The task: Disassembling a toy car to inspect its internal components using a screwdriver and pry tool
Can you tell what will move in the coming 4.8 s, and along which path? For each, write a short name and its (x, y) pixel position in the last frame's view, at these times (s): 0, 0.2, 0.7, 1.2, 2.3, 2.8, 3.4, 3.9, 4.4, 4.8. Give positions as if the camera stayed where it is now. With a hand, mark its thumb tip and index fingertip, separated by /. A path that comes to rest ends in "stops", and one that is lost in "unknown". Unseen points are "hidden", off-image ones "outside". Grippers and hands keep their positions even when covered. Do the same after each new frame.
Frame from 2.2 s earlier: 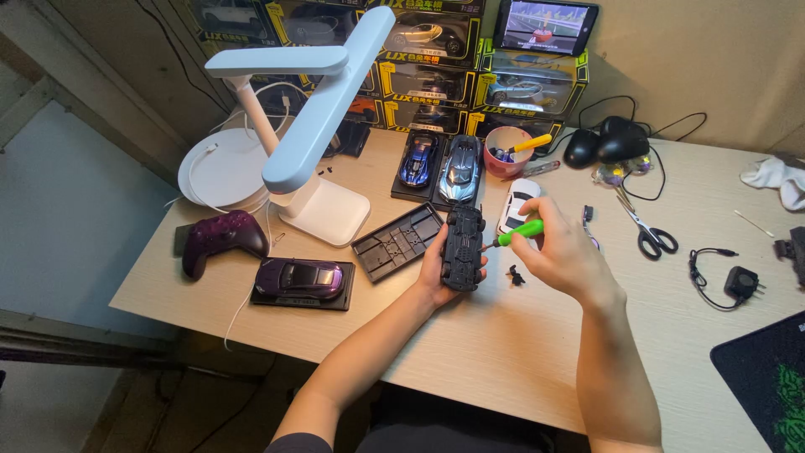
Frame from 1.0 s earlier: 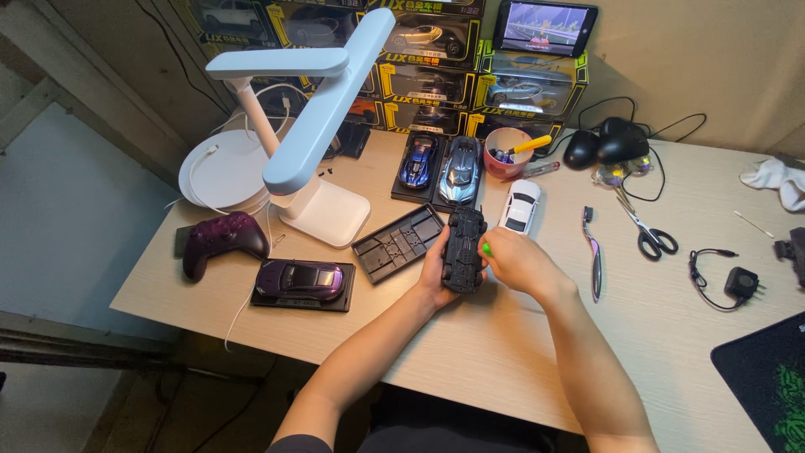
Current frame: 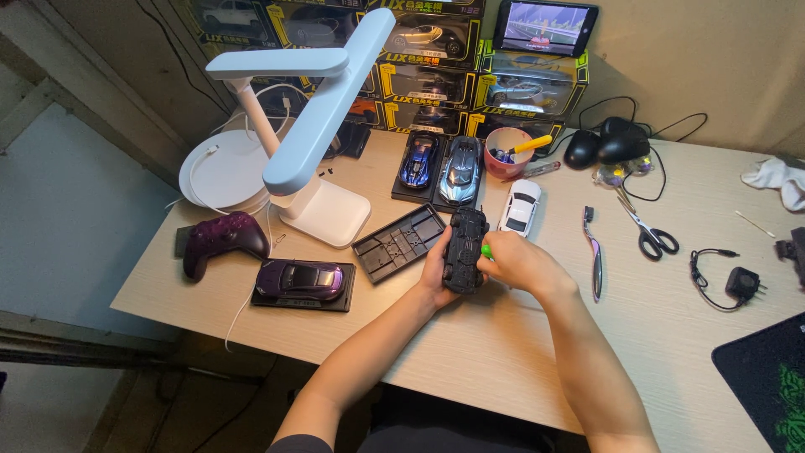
green-handled screwdriver: (487, 250) (490, 247) (561, 237) (553, 231) (392, 233) (369, 243) (552, 204) (520, 202) (516, 201) (514, 205)
right hand: (476, 256)/(489, 258) (481, 255)/(486, 252) (549, 245)/(544, 243) (541, 242)/(537, 236) (395, 239)/(400, 233) (385, 244)/(384, 241) (562, 184)/(569, 199) (523, 194)/(537, 188) (529, 197)/(537, 194) (526, 195)/(532, 199)

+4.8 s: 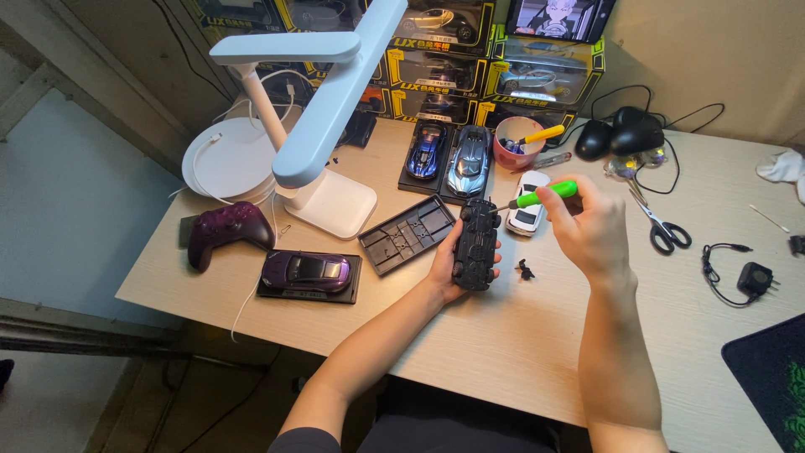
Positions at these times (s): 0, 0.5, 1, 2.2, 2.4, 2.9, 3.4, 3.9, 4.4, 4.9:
right hand: (543, 188)/(549, 192) (531, 182)/(539, 187) (533, 181)/(540, 187) (555, 190)/(559, 182) (558, 180)/(560, 190) (553, 186)/(557, 194) (546, 193)/(554, 196) (548, 200)/(559, 188) (535, 200)/(552, 194) (549, 188)/(557, 195)

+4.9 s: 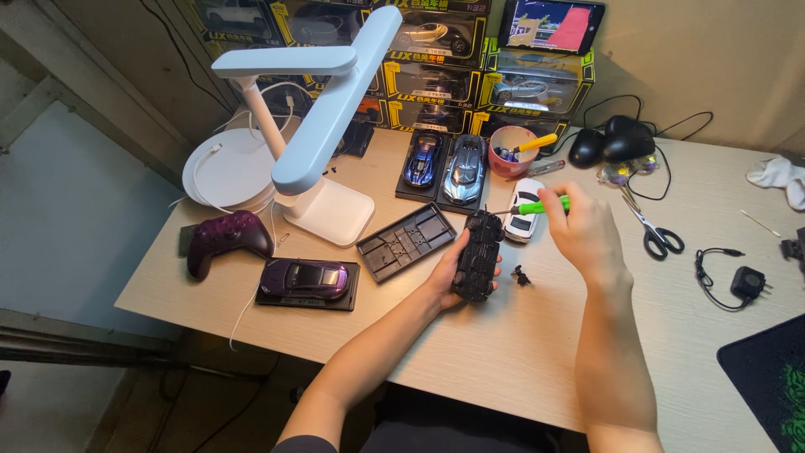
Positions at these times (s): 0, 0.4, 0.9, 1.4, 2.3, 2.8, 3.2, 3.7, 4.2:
right hand: (543, 195)/(551, 201) (546, 192)/(544, 203) (548, 203)/(557, 186) stops

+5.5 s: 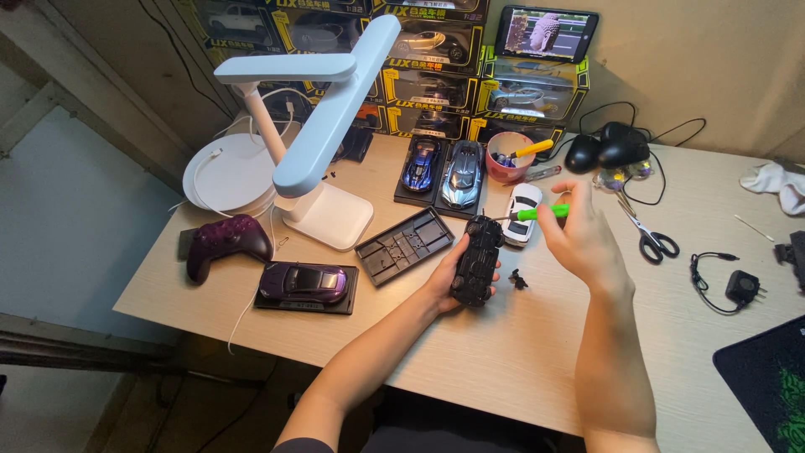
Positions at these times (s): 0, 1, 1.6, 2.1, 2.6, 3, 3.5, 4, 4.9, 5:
green-handled screwdriver: (527, 215) (527, 215) (530, 215) (528, 216) (528, 218) (563, 214) (509, 238) (494, 231) (404, 258) (400, 260)
black toy car chassis: (477, 260) (477, 261) (477, 262) (477, 260) (477, 262) (474, 259) (448, 256) (404, 257) (331, 258) (329, 258)
black toy car body: (477, 260) (477, 261) (477, 262) (477, 260) (477, 262) (474, 259) (442, 227) (461, 229) (330, 257) (328, 257)
left hand: (469, 234)/(497, 256) (469, 234)/(497, 256) (469, 233)/(498, 256) (469, 233)/(498, 256) (469, 233)/(498, 256) (468, 233)/(495, 248) (461, 223)/(445, 196) (474, 249)/(456, 201) (306, 240)/(349, 241) (304, 240)/(352, 245)
right hand: (547, 210)/(558, 193) (543, 214)/(559, 196) (552, 203)/(563, 193) (542, 219)/(560, 198) (545, 206)/(557, 198) (594, 176)/(583, 191) (504, 217)/(483, 201) (497, 212)/(468, 210) (389, 241)/(374, 248) (386, 247)/(373, 251)

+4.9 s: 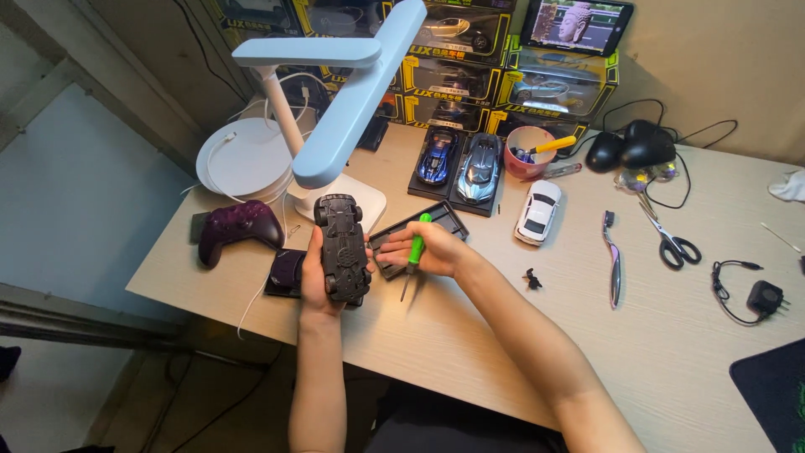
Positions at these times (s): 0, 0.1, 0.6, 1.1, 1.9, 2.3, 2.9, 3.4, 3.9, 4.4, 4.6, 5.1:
green-handled screwdriver: (416, 252) (412, 253) (416, 257) (583, 230) (685, 261) (673, 261) (684, 267) (681, 269) (683, 270) (683, 274) (686, 275) (581, 277)
black toy car chassis: (343, 248) (342, 248) (351, 248) (404, 252) hidden hidden hidden hidden hidden hidden hidden hidden
black toy car body: (343, 248) (341, 248) (351, 248) (398, 250) (497, 269) (495, 274) (481, 282) (481, 282) (481, 282) (481, 282) (481, 282) (492, 277)
left hand: (319, 228)/(362, 232) (317, 228)/(365, 236) (328, 230)/(370, 235) (398, 231)/(408, 221) (502, 291)/(497, 244) (507, 303)/(493, 247) (402, 243)/(402, 241) (390, 242)/(395, 242) (400, 233)/(396, 231) (383, 243)/(379, 241) (386, 247)/(378, 242) (500, 312)/(478, 247)
right hand: (402, 234)/(386, 240) (399, 239)/(385, 242) (395, 247)/(382, 239) (602, 190)/(575, 185) (634, 238)/(631, 233) (624, 241)/(622, 234) (631, 247)/(631, 238) (629, 249)/(629, 240) (630, 251)/(631, 241) (632, 253)/(631, 244) (635, 254)/(634, 245) (555, 267)/(565, 283)

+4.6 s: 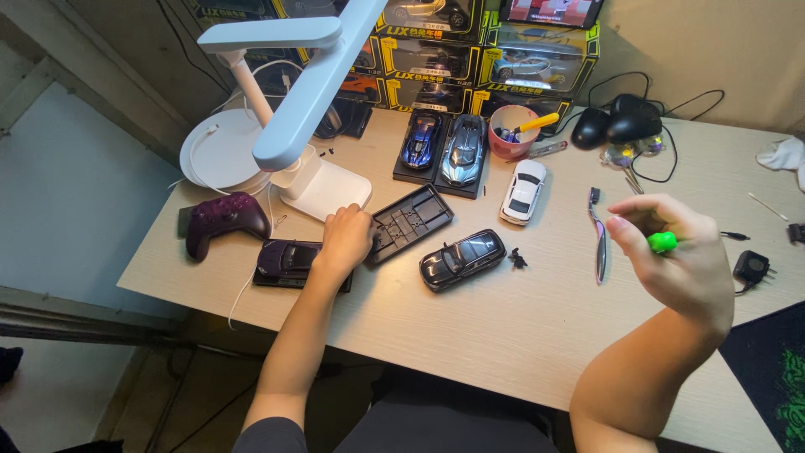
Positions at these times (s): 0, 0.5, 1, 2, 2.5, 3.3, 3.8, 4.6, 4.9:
green-handled screwdriver: (662, 242) (565, 250) (553, 277) (578, 229) (577, 235) (583, 246) (583, 234) stops
black toy car body: (463, 259) (474, 254) (479, 248) (511, 312) (529, 291) (511, 295) stops
left hand: (374, 231)/(366, 227) (486, 289)/(463, 226) (482, 271)/(472, 229) (503, 337)/(512, 294) (521, 313)/(525, 275) (467, 279)/(454, 250) (465, 275)/(452, 252) (474, 270)/(465, 242) (472, 269)/(465, 239)
right hand: (612, 223)/(611, 214) (535, 241)/(546, 257) (528, 270)/(537, 278) (540, 273)/(540, 253) (564, 251)/(566, 218) (558, 242)/(551, 239) (543, 240)/(535, 241) (487, 267)/(484, 236) (480, 266)/(477, 238)

